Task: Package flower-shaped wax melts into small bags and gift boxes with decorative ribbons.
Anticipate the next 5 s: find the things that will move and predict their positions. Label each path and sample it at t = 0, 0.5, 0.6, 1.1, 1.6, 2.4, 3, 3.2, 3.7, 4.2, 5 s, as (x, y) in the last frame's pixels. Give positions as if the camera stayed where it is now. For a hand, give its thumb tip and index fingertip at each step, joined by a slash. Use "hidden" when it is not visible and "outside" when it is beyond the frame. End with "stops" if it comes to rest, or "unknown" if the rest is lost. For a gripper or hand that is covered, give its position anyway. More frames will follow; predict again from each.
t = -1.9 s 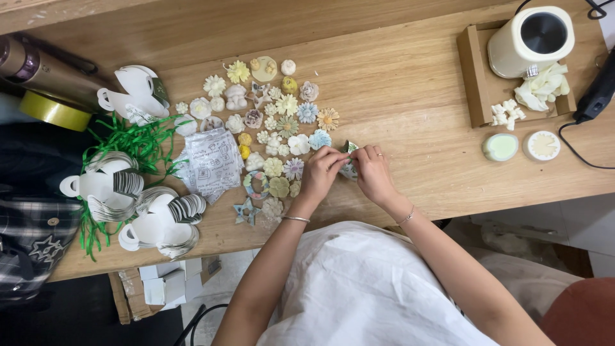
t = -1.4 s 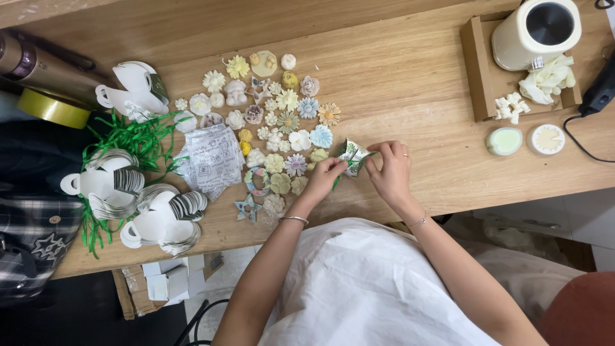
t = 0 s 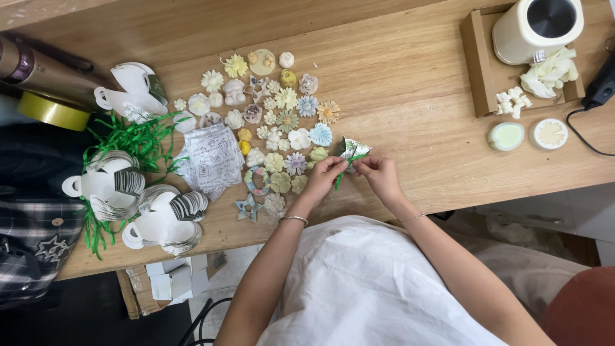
green ribbon: (350, 161) (350, 162) (350, 163) (353, 160) (355, 161) (355, 161) (359, 162) (361, 160) (358, 173) (347, 176) (352, 178)
left hand: (345, 164)/(348, 164) (346, 164)/(348, 164) (346, 166)/(348, 166) (347, 167)/(348, 166) (349, 165)/(348, 164) (349, 168)/(349, 167) (361, 171)/(351, 161) (362, 167)/(354, 164) (352, 179)/(357, 166) (348, 187)/(343, 182) (345, 172)/(344, 179)
right hand: (356, 163)/(354, 164) (356, 163)/(355, 166) (357, 162)/(356, 166) (358, 162)/(361, 160) (360, 167)/(358, 167) (363, 162)/(366, 159) (373, 161)/(373, 148) (365, 165)/(365, 155) (363, 182)/(363, 176) (359, 167)/(367, 165) (353, 172)/(357, 166)

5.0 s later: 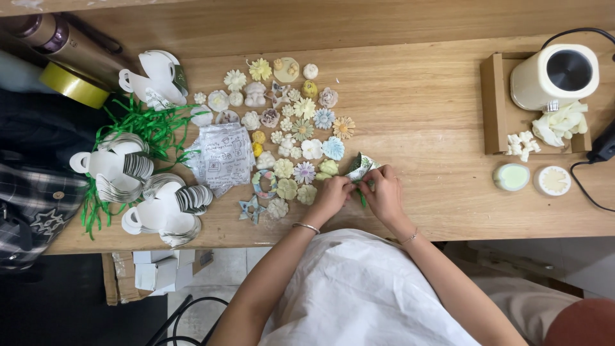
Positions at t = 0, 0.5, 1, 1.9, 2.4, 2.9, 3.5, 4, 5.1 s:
green ribbon: (360, 191) (364, 174) (364, 177) (351, 179) (349, 176) (353, 161) (352, 167) (354, 174) (353, 173)
left hand: (354, 184)/(352, 190) (351, 176)/(351, 178) (347, 170)/(354, 171) (338, 164)/(342, 160) (338, 161)/(342, 159) (348, 164)/(351, 158) (350, 173)/(350, 164) (352, 175)/(350, 167) (351, 174)/(351, 169)
right hand: (362, 185)/(367, 180) (372, 181)/(380, 176) (374, 187)/(373, 187) (355, 185)/(358, 184) (355, 181)/(355, 182) (360, 171)/(357, 165) (363, 165)/(361, 162) (362, 168)/(362, 166) (357, 177)/(356, 171)

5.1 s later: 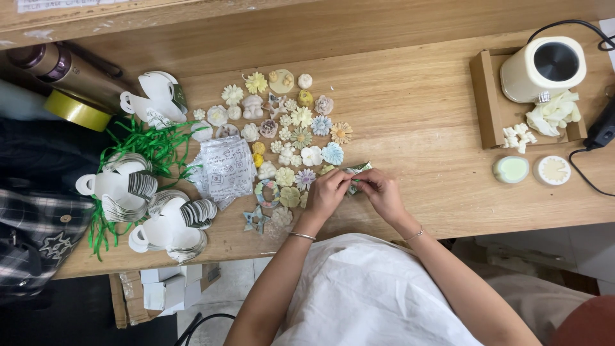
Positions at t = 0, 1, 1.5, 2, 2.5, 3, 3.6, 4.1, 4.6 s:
green ribbon: (353, 180) (357, 175) (354, 191) (352, 193) (358, 187) (359, 193) (355, 191) (356, 189) (362, 188)
left hand: (351, 181)/(350, 176) (354, 181)/(352, 177) (354, 187)/(352, 182) (352, 189)/(350, 187) (353, 188)/(352, 189) (354, 194)/(355, 193) (345, 195)/(344, 193) (342, 192)/(338, 191) (341, 203)/(336, 189)
right hand: (356, 183)/(355, 178) (361, 180)/(362, 172) (364, 186)/(358, 176) (367, 190)/(358, 184) (374, 176)/(379, 171) (364, 195)/(365, 194) (372, 185)/(376, 184) (374, 183)/(379, 183) (378, 194)/(361, 171)

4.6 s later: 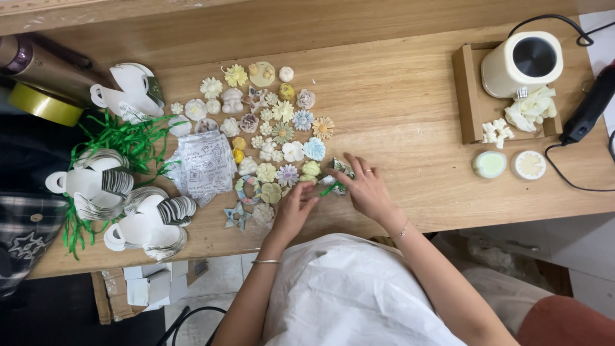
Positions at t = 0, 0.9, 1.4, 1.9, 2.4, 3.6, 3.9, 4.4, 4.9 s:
green and white paper gift box: (339, 176) (328, 57) (314, 61) (309, 64) (289, 64) stops
green ribbon: (333, 185) (323, 46) (309, 50) (307, 56) (283, 57) stops
small printed translucent bag: hidden hidden hidden hidden (182, 169) (230, 217) (261, 214) (250, 238) (255, 195)
left hand: (316, 200)/(312, 186) (452, 272)/(447, 264) (518, 237)/(496, 218) (449, 241)/(427, 218) (223, 206)/(213, 183) (229, 216)/(241, 202) (245, 219)/(256, 206) (253, 212)/(252, 202) (262, 214)/(259, 194)
right hand: (353, 191)/(336, 167) (333, 57)/(329, 38) (319, 60)/(311, 40) (324, 75)/(321, 48) (326, 204)/(324, 195) (231, 209)/(237, 185) (294, 184)/(290, 190) (256, 215)/(255, 204) (280, 201)/(268, 201)

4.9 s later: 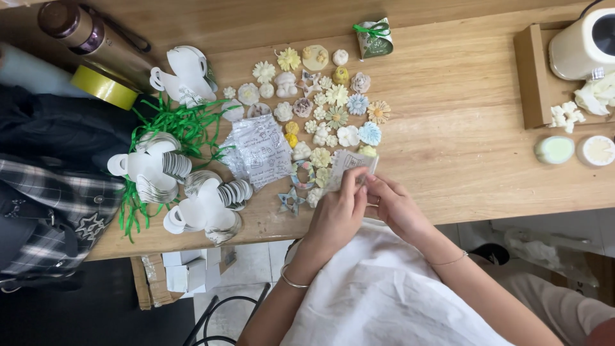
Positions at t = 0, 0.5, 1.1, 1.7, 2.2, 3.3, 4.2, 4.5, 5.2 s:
small printed translucent bag: (351, 171) (361, 188) (377, 180) (374, 174) (383, 193) (326, 206) (332, 207) stops
pale green animal-shaped wax melt: (367, 152) (367, 152) (367, 152) (367, 152) (367, 152) (367, 162) (395, 112) (391, 113) (411, 123)
left hand: (365, 189)/(363, 168) (378, 203)/(380, 190) (396, 202)/(393, 195) (407, 200)/(400, 197) (393, 221)/(380, 156) (339, 222)/(315, 184) (341, 223)/(326, 187) stops
right hand: (373, 179)/(356, 179) (373, 197)/(375, 179) (386, 188)/(380, 180) (383, 179)/(379, 174) (372, 195)/(366, 191) (362, 174)/(374, 147) (380, 138)/(419, 73) (382, 137)/(413, 76) (430, 104)/(402, 96)

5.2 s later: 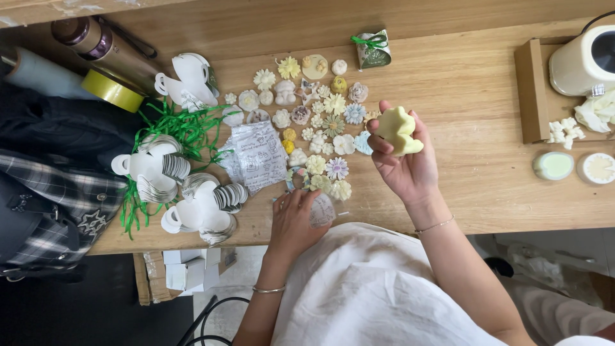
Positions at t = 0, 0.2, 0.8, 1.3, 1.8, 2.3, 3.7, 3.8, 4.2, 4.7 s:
small printed translucent bag: (321, 209) (322, 208) (319, 186) (329, 185) (317, 190) (318, 166) (354, 157) (361, 158) (388, 170) (411, 182)
pale green animal-shaped wax melt: (399, 131) (403, 133) (367, 159) (349, 171) (342, 170) (338, 176) (379, 175) (387, 178) (412, 183) (426, 188)
left hand: (329, 224)/(318, 191) (329, 222)/(318, 189) (332, 204)/(308, 159) (353, 210)/(322, 155) (316, 167)/(316, 157) (318, 155)/(316, 157) (356, 174)/(352, 176) (361, 176)/(358, 179) (391, 189)/(385, 189) (414, 200)/(405, 198)
right hand: (413, 113)/(385, 104) (410, 113)/(384, 109) (373, 159)/(364, 138) (358, 172)/(350, 148) (353, 168)/(341, 154) (346, 170)/(338, 163) (363, 182)/(379, 170) (369, 185)/(386, 174) (394, 190)/(413, 184) (412, 197)/(423, 186)

